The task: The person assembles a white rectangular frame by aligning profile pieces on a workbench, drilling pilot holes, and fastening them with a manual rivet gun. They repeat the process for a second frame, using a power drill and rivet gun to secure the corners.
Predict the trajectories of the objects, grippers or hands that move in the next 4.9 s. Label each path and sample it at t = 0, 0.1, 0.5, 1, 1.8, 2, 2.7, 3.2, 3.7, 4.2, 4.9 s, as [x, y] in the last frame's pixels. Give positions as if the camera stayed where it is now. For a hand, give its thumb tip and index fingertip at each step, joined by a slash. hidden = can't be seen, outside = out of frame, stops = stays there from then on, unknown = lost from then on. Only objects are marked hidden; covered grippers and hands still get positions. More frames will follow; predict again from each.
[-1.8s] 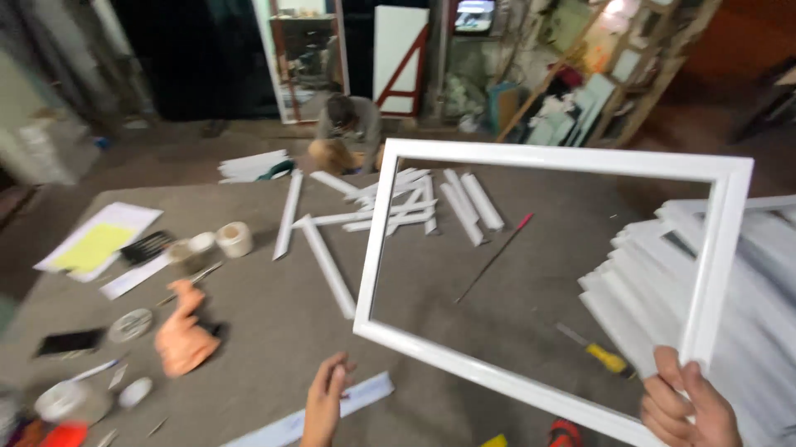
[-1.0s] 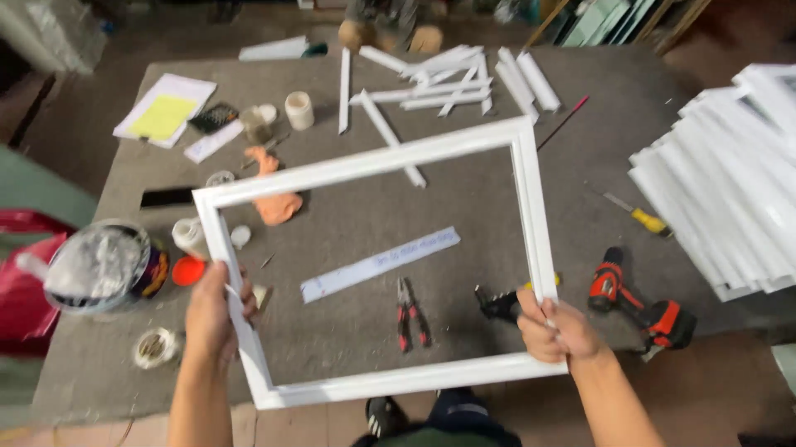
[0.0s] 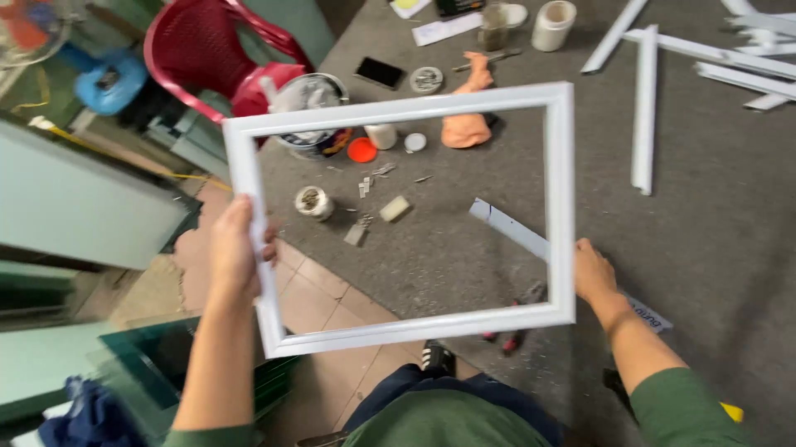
white rectangular frame: [404, 221] [385, 208] [370, 151] [516, 172] [478, 273] [494, 290] [526, 265] stops
flat pale strip with blue lettering: [566, 261] [601, 252] [695, 261] [695, 261] [693, 256] [686, 258] [579, 285] [492, 320] [495, 327] [493, 326] [498, 330]
red and black pliers: [517, 317] [517, 317] [517, 319] [760, 274] outside stops
left hand: [244, 197]/[256, 208] [226, 195]/[235, 207] [225, 139]/[245, 151] [393, 122]/[403, 139] [406, 244]/[406, 226] [414, 255]/[418, 239] [547, 302]/[560, 277] [487, 331]/[504, 309] [487, 339]/[506, 318] [486, 338]/[506, 318] [403, 284]/[399, 275]
right hand: [558, 266]/[569, 255] [603, 265]/[614, 257] [523, 348]/[510, 311] [758, 303]/[791, 290] [721, 325]/[757, 309] [716, 310]/[751, 298] [519, 357]/[529, 332] [592, 423]/[599, 412] [596, 399]/[607, 393] [600, 391]/[608, 387] [601, 392]/[608, 391]

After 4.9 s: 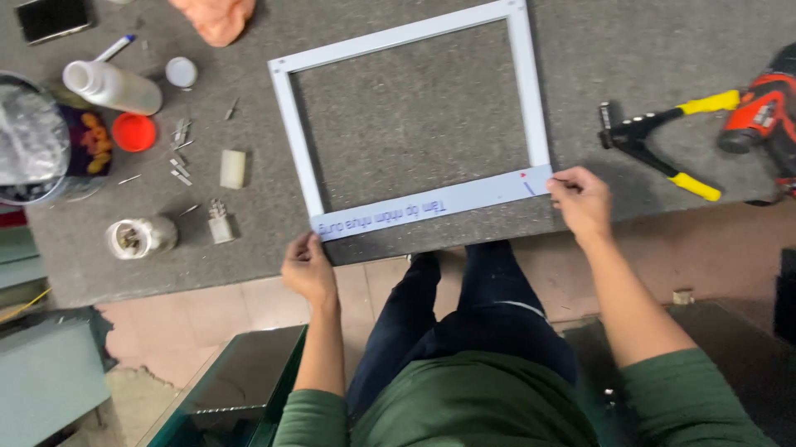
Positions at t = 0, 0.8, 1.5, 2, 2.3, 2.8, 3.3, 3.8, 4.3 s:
flat pale strip with blue lettering: [433, 202] [430, 207] [422, 206] [428, 204] [430, 204] [425, 209] [424, 208] [419, 210] [417, 211]
orange and black cordless drill: [769, 124] [769, 124] [769, 124] [769, 124] [769, 124] [769, 124] outside [626, 244] [596, 233]
left hand: [315, 237]/[305, 233] [317, 239]/[312, 237] [480, 209]/[491, 189] [486, 205]/[493, 191] [488, 205]/[493, 191] [487, 205]/[494, 192] [490, 209]/[499, 188] [486, 209]/[492, 189] [485, 208]/[492, 188]
right hand: [549, 183]/[554, 177] [548, 186]/[554, 181] [551, 186]/[553, 179] [556, 185]/[556, 178] [557, 186]/[556, 180] [678, 165]/[688, 148] [784, 144]/outside [602, 265]/[611, 262] [574, 253]/[581, 251]

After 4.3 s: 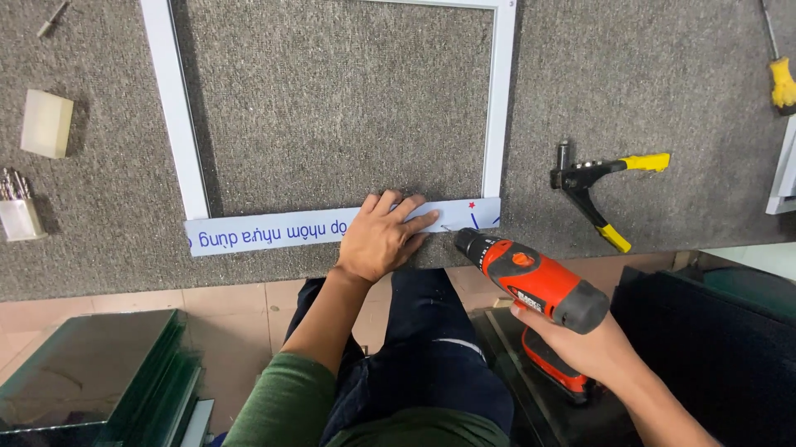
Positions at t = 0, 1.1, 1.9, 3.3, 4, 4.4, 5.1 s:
flat pale strip with blue lettering: [343, 226] [344, 223] [346, 207] [367, 191] [366, 189] [355, 193] [357, 190]
orange and black cordless drill: [545, 296] [535, 271] [358, 257] [333, 261] [333, 262] [334, 259] [335, 254]
left hand: [425, 235]/[436, 213] [428, 230]/[437, 214] [426, 213]/[423, 208] [458, 223]/[456, 182] [451, 220]/[453, 187] [445, 220]/[446, 190] [421, 237]/[422, 208]
right hand: [516, 309]/[523, 307] [519, 280]/[541, 302] [350, 285]/[359, 278] [327, 290]/[306, 253] [329, 294]/[310, 260] [331, 294]/[310, 251] [337, 282]/[332, 278]

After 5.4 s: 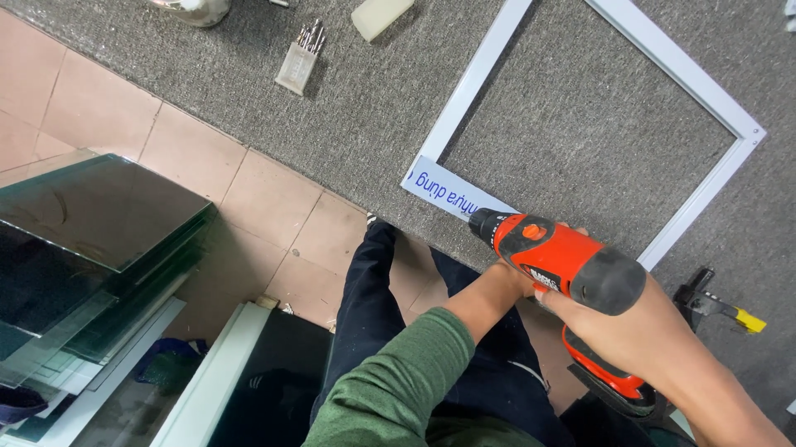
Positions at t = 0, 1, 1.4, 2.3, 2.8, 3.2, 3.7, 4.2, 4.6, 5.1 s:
flat pale strip with blue lettering: [505, 209] [514, 103] [540, 62] stops
orange and black cordless drill: [563, 271] [716, 328] [557, 290] [546, 290] [543, 289] [542, 288] [528, 286] [517, 290] [530, 270] [538, 259]
left hand: [532, 281]/[545, 258] [561, 208]/[583, 179] [443, 216]/[428, 179] [449, 218]/[425, 182] [447, 217]/[424, 182] [449, 215]/[424, 182] stops
right hand: [542, 290]/[547, 294] [654, 360]/[661, 359] [528, 306]/[528, 304] [523, 308]/[524, 301] [518, 310]/[525, 311] [518, 310]/[527, 314] [501, 304]/[536, 322] [498, 315]/[526, 327] [525, 289]/[552, 284] [532, 285]/[545, 292]

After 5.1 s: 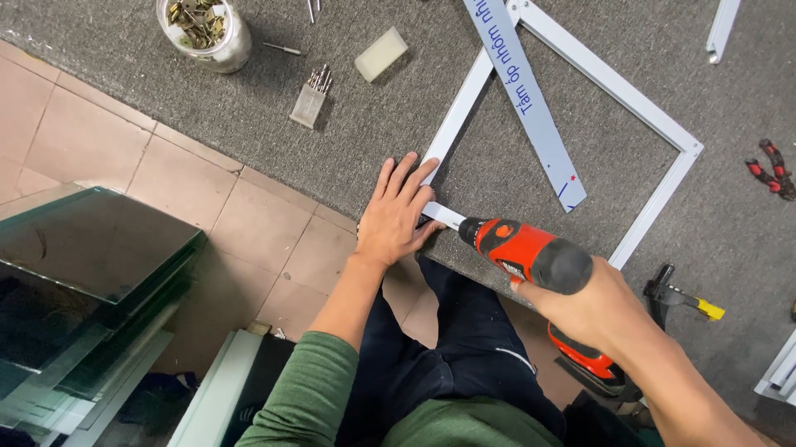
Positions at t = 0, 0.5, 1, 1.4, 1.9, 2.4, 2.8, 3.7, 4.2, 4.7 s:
orange and black cordless drill: [535, 261] [524, 261] [668, 326] [661, 367] [655, 368] [654, 352] [652, 346] [656, 353] [653, 353] [645, 354]
left hand: [447, 225]/[428, 200] [449, 225]/[428, 199] [441, 339]/[437, 333] [468, 265]/[482, 242] [477, 241]/[479, 227] [464, 242]/[470, 228] stops
right hand: [532, 283]/[543, 289] [519, 285]/[536, 286] [626, 333]/[660, 372] [632, 370]/[627, 367] [624, 368]/[629, 378] [621, 354]/[635, 387] [620, 348]/[636, 381] [619, 355]/[628, 384] [618, 356]/[629, 383] [613, 358]/[624, 393]

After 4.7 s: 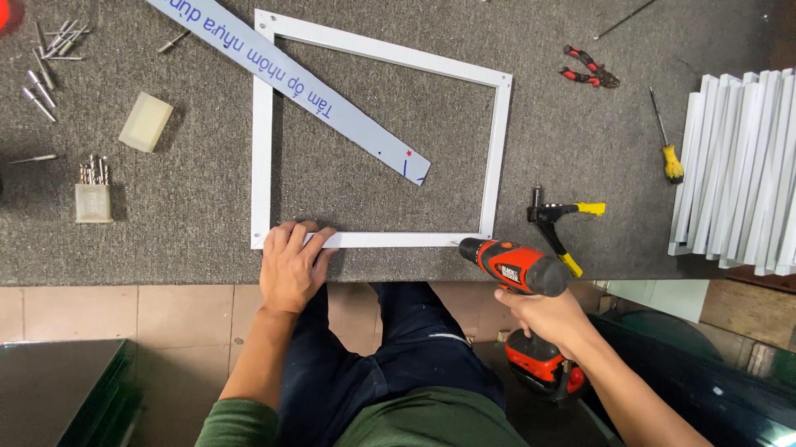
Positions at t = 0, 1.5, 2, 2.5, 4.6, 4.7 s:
white rectangular frame: [377, 139] [377, 139] [479, 109] [500, 78] [400, 172] [400, 172]
orange and black cordless drill: [520, 279] [614, 261] [593, 239] [595, 214] hidden hidden
left hand: [335, 246]/[333, 232] [357, 309]/[374, 288] [389, 162]/[344, 129] [392, 83]/[372, 47] outside/[13, 1] outside
right hand: [498, 295]/[514, 322] [598, 271]/[608, 272] [573, 245]/[596, 224] [587, 232]/[611, 204] unknown

